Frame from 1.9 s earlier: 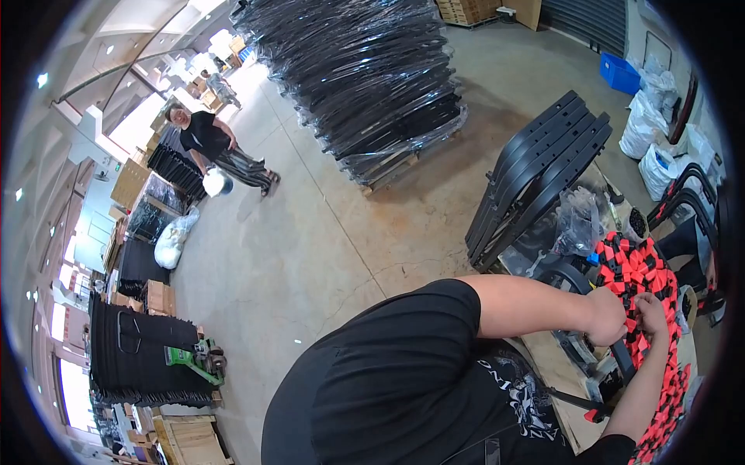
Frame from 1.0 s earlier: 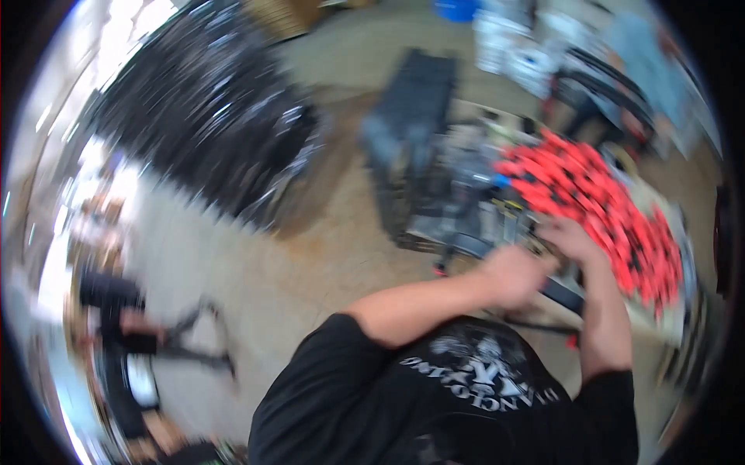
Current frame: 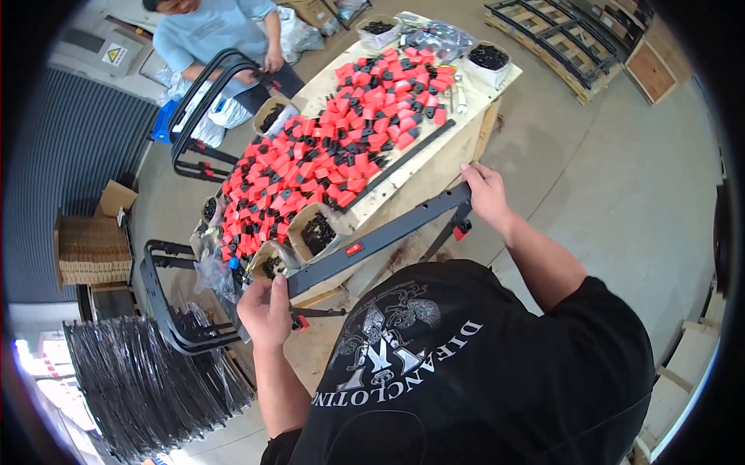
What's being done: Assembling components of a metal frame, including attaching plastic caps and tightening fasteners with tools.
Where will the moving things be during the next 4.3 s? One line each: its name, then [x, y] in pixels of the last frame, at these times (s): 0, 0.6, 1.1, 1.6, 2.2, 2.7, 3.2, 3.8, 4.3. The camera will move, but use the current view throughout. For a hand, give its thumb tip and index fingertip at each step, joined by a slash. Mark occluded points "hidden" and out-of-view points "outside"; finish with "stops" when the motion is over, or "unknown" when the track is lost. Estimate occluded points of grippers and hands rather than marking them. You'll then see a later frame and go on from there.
black metal frame with red latches: [370, 242] [458, 99] [443, 66] [436, 86] stops
black U-shaped metal frame: [151, 296] [151, 296] [151, 296] [151, 296] [151, 296] [159, 305] [153, 311] [202, 390] [230, 393]
left hand: [277, 281]/[279, 295] [407, 138]/[409, 164] [403, 83]/[397, 102] [373, 221]/[370, 224] [329, 371]/[337, 374] [166, 340]/[170, 340] [167, 342]/[176, 343] [241, 387]/[250, 391] [267, 374]/[266, 371]
right hand: [466, 167]/[463, 182] [554, 122]/[556, 124] [525, 309]/[529, 316] [521, 239]/[522, 242] [455, 223]/[458, 218] [405, 288]/[408, 283] [416, 308]/[424, 302] [403, 285]/[412, 284] [257, 382]/[246, 364]

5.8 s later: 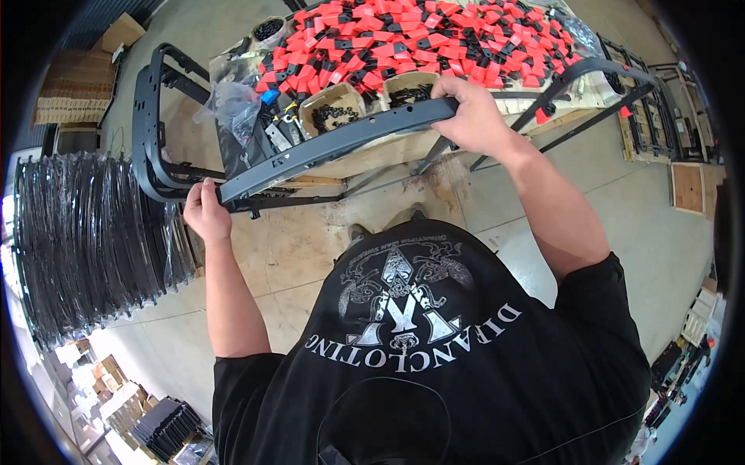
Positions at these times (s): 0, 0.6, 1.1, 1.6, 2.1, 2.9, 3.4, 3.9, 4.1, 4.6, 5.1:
black U-shaped metal frame: [332, 144] [316, 120] [330, 130] [329, 139] [326, 139] [325, 141] [309, 131] [310, 133] [311, 133] [316, 136] [328, 131]
handful of black bolts: hidden hidden hidden hidden [411, 101] hidden hidden hidden hidden hidden [463, 209]
left hand: [207, 180]/[216, 188] [211, 155]/[219, 165] [204, 166]/[213, 170] [195, 172]/[204, 173] [191, 182]/[201, 179] [194, 178]/[202, 174] [203, 170]/[210, 168] unknown
right hand: [436, 120]/[439, 106] [423, 94]/[433, 79] [452, 93]/[452, 88] [420, 113]/[423, 111] [417, 99]/[420, 100] [418, 109]/[414, 109] [420, 115]/[422, 114] [421, 116]/[423, 115] [420, 105]/[418, 103] [441, 82]/[437, 87] [463, 193]/[461, 195]

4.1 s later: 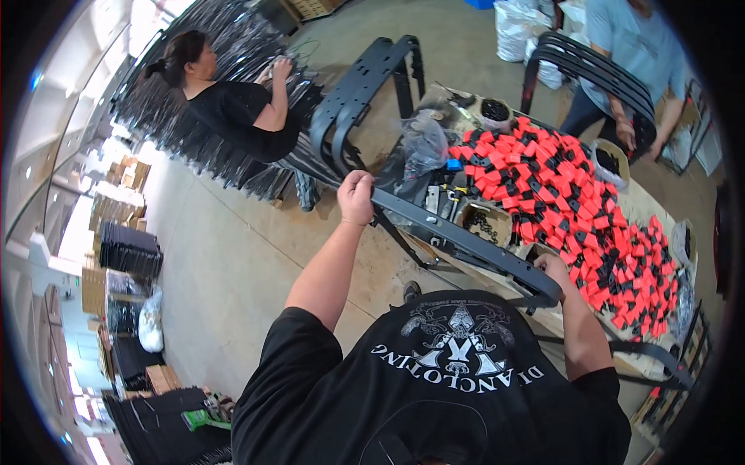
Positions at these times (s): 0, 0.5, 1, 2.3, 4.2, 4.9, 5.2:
handful of black bolts: hidden hidden [493, 367] hidden hidden hidden [487, 383]
left hand: [365, 178]/[372, 181] [354, 180]/[362, 178] [437, 254]/[434, 254] [492, 237]/[492, 233] [481, 244]/[477, 239] [476, 244]/[473, 238] [484, 238]/[478, 230]
right hand: [537, 271]/[537, 267] [564, 275]/[559, 275] [503, 357]/[501, 357] [509, 411]/[509, 414] [438, 419]/[441, 420] [466, 358]/[472, 358] [480, 376]/[482, 378]

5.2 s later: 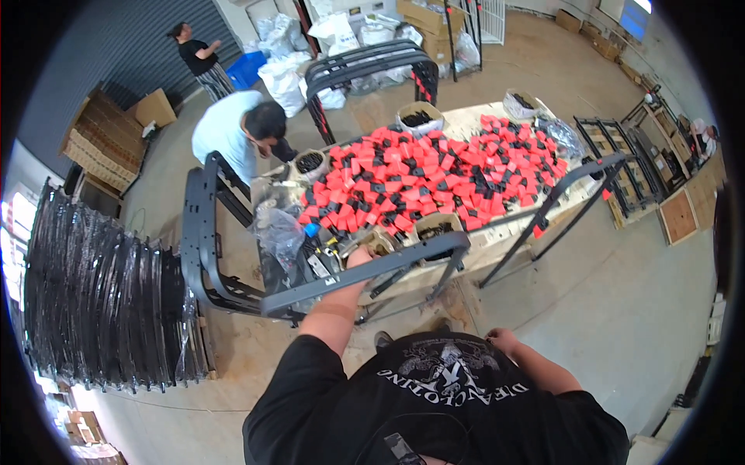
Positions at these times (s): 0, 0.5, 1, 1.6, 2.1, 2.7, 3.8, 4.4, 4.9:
black U-shaped metal frame: [367, 271] [367, 271] [367, 271] [367, 271] [367, 271] [367, 271] [367, 271] [346, 265] [344, 266]
red and black plastic latch: hidden hidden hidden hidden [413, 192] [429, 220] [465, 283] [457, 294] [462, 290]
handful of black bolts: [491, 338] [448, 305] [465, 300] [489, 304] [517, 339] [503, 295] [482, 297] [477, 284] [476, 278]
small black nuts: hidden [426, 293] [399, 307] hidden hidden hidden hidden hidden hidden
left hand: [380, 258]/[371, 258] [432, 293]/[431, 291] [413, 315]/[410, 305] [383, 215]/[377, 211] [416, 204]/[410, 189] [449, 234]/[453, 215] [479, 288]/[471, 278] [466, 290]/[463, 288] [469, 287]/[469, 283]
right hand: [481, 340]/[484, 340] [444, 284]/[436, 299] [462, 288]/[459, 293] [487, 293]/[483, 295] [517, 329]/[515, 329] [513, 276]/[499, 285] [473, 280]/[470, 289] [472, 271]/[476, 279] [470, 263]/[474, 271]

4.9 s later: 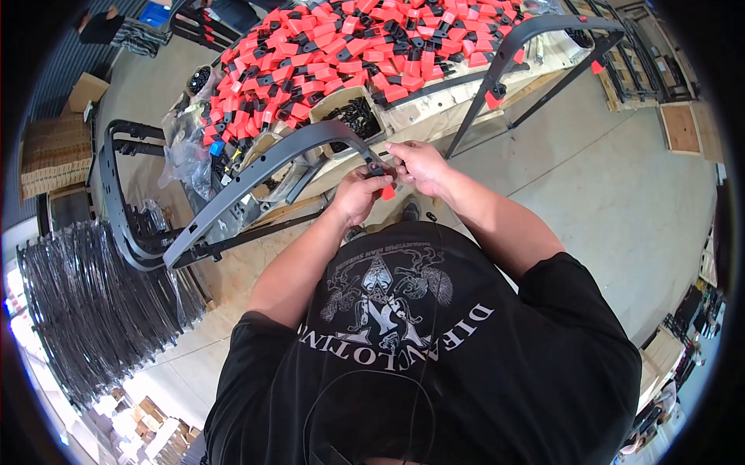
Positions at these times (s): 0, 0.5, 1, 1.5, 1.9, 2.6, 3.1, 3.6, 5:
black U-shaped metal frame: [247, 180] [247, 171] [245, 164] [245, 168] [246, 174] [252, 175] [245, 179] [242, 174] [255, 180]
red and black plastic latch: [382, 183] [376, 183] [373, 174] [373, 171] [373, 173] [372, 169] [370, 166] [369, 182] [374, 170]
left hand: [390, 178]/[392, 171] [381, 178]/[384, 171] [372, 169]/[376, 160] [371, 170]/[373, 161] [370, 171]/[374, 162] [374, 173]/[375, 166] [375, 175]/[373, 166] [372, 185]/[371, 183] [373, 175]/[374, 171]
right hand: [388, 146]/[396, 155] [388, 154]/[389, 166] [388, 156]/[389, 165] [376, 149]/[380, 158] [372, 148]/[378, 154] [373, 147]/[378, 151] [378, 148]/[380, 154] [385, 153]/[392, 163] [372, 134]/[373, 161]

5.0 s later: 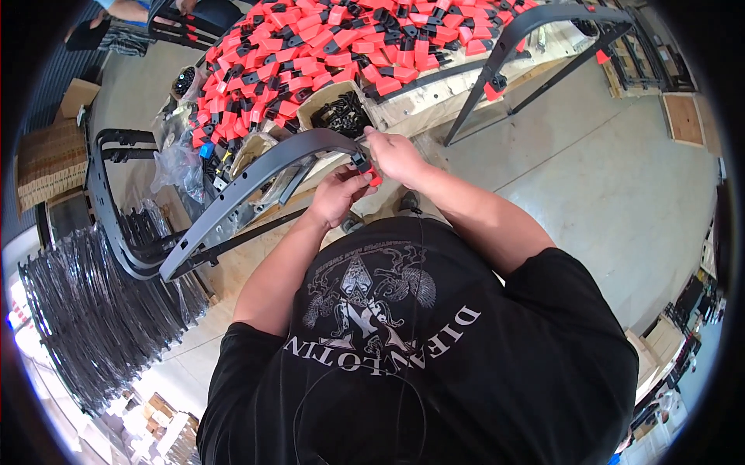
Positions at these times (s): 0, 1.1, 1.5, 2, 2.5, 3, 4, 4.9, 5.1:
red and black plastic latch: [368, 170] [364, 158] stops
small black nuts: hidden [336, 173] [353, 166] [350, 159] [351, 158] [346, 159] [350, 160] hidden hidden
left hand: [366, 175]/[368, 170] [342, 179]/[340, 175] [350, 160]/[354, 163] [345, 150]/[353, 166] [347, 154]/[354, 165] [351, 162]/[346, 161] [352, 156]/[356, 164] [345, 150]/[353, 166] [348, 149]/[357, 163]
right hand: [364, 133]/[367, 160] [366, 161]/[369, 166] stops

